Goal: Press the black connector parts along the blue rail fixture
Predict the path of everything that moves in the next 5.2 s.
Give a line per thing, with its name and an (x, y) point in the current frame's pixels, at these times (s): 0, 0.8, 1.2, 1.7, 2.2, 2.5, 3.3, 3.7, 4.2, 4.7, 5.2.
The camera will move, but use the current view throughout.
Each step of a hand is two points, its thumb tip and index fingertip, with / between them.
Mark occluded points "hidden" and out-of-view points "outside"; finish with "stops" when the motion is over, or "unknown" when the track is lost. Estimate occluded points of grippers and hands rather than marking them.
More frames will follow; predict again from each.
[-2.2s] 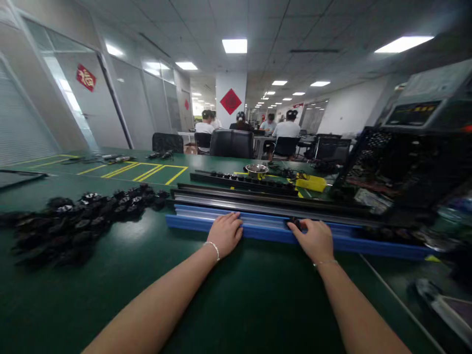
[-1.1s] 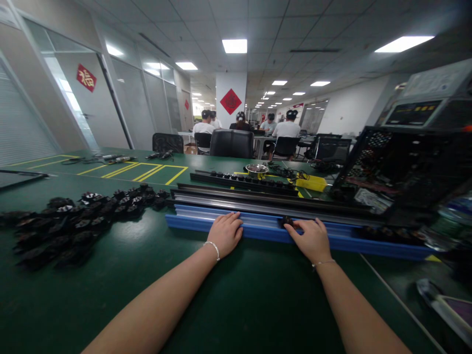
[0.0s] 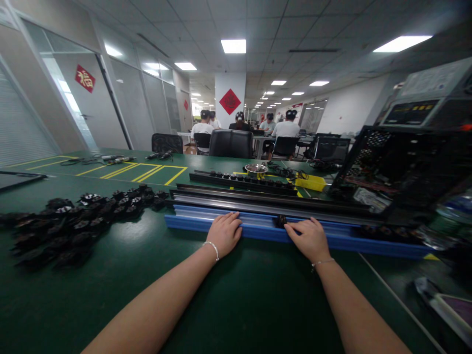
black connector part: (280, 221) (276, 221) (273, 220) (270, 221) (268, 220) (265, 219) (258, 219) (255, 218) (253, 217) (248, 217) (246, 217)
right hand: (286, 225)/(286, 228) (285, 226)/(282, 228) (282, 227)/(278, 226) (278, 229)/(275, 225) (277, 230)/(273, 225) (270, 234)/(268, 224) (266, 238)/(263, 223) (263, 239)/(261, 222) (262, 239)/(258, 222) (259, 241)/(253, 223) (256, 240)/(251, 221)

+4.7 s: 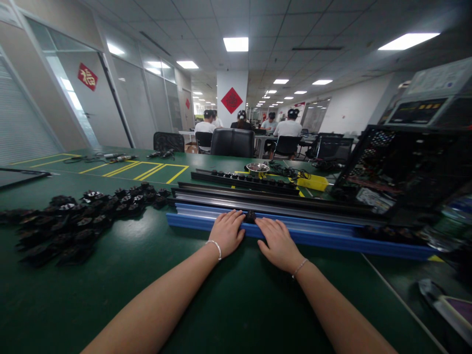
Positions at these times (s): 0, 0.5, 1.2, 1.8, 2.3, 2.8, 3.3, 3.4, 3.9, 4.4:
black connector part: (250, 216) (248, 216) (247, 216) (242, 215) (240, 215) (236, 214) (231, 213) (230, 213) (228, 213) (226, 212)
left hand: (243, 229)/(247, 217) (244, 229)/(245, 217) (244, 227)/(244, 218) (244, 223)/(239, 217) (244, 220)/(238, 209) (240, 217)/(237, 211) (235, 216)/(232, 210) (234, 216)/(231, 209) (233, 215)/(229, 210) (230, 214)/(226, 209)
right hand: (261, 240)/(255, 222) (258, 239)/(253, 220) (258, 239)/(251, 222) (254, 239)/(249, 221) (256, 238)/(247, 222) (256, 238)/(244, 222) (261, 235)/(254, 221) (260, 235)/(254, 221) unknown

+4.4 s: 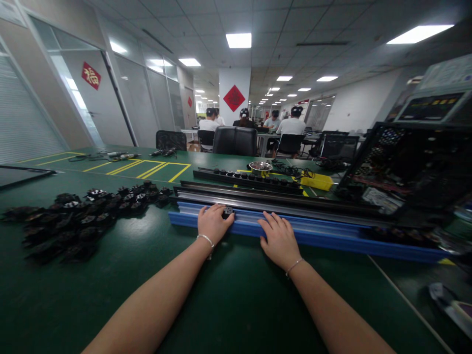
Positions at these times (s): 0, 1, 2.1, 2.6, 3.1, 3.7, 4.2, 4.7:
black connector part: (228, 211) (222, 210) (216, 210) (214, 209) (211, 209) (205, 208) (201, 208) (199, 208)
left hand: (232, 213)/(228, 208) (226, 212)/(222, 207) (220, 211)/(217, 207) (218, 211)/(216, 207) (215, 211)/(212, 207) (211, 210)/(208, 206) (206, 209)/(204, 205) (204, 209)/(201, 205)

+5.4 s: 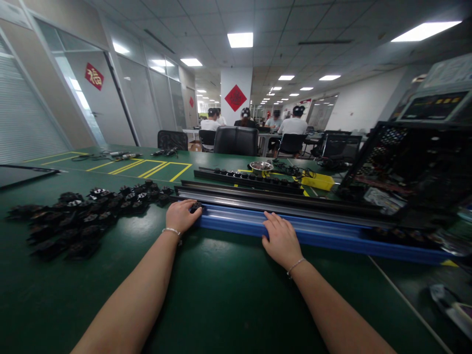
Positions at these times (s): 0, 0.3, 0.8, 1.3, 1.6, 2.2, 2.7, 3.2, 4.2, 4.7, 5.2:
black connector part: (195, 206) (192, 207) (189, 206) (186, 205) (183, 205) (180, 204) (178, 204) (176, 204) (160, 202) (153, 206) (152, 205)
left hand: (199, 208)/(197, 204) (198, 207)/(195, 203) (194, 207)/(192, 203) (191, 206)/(191, 203) (189, 206)/(189, 202) (186, 204)/(181, 205) (184, 204)/(179, 205) (183, 204)/(179, 204) (167, 202)/(161, 201) (160, 206)/(154, 205) (155, 204)/(149, 200)

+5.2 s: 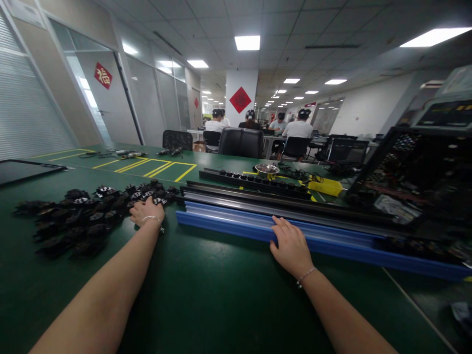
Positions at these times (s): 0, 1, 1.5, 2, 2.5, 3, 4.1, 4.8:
black connector part: (388, 244) (388, 244) (388, 244) (399, 247) (393, 245) (390, 245) hidden (372, 240)
left hand: (162, 204)/(156, 200) (259, 229)/(257, 225) (258, 232)/(259, 223) (258, 233)/(259, 226) (256, 234)/(259, 226) stops
right hand: (275, 240)/(271, 231) (280, 234)/(276, 226) (374, 238)/(402, 238) (370, 243)/(381, 230) (379, 242)/(397, 242) (377, 242)/(392, 241) unknown

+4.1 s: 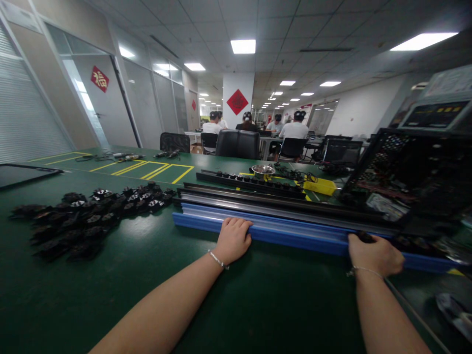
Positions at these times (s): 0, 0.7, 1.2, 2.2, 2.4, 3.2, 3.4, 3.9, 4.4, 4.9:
black connector part: hidden (359, 236) (355, 235) (348, 235) (346, 234) (341, 232) (340, 233) (336, 233) (332, 231) (329, 231)

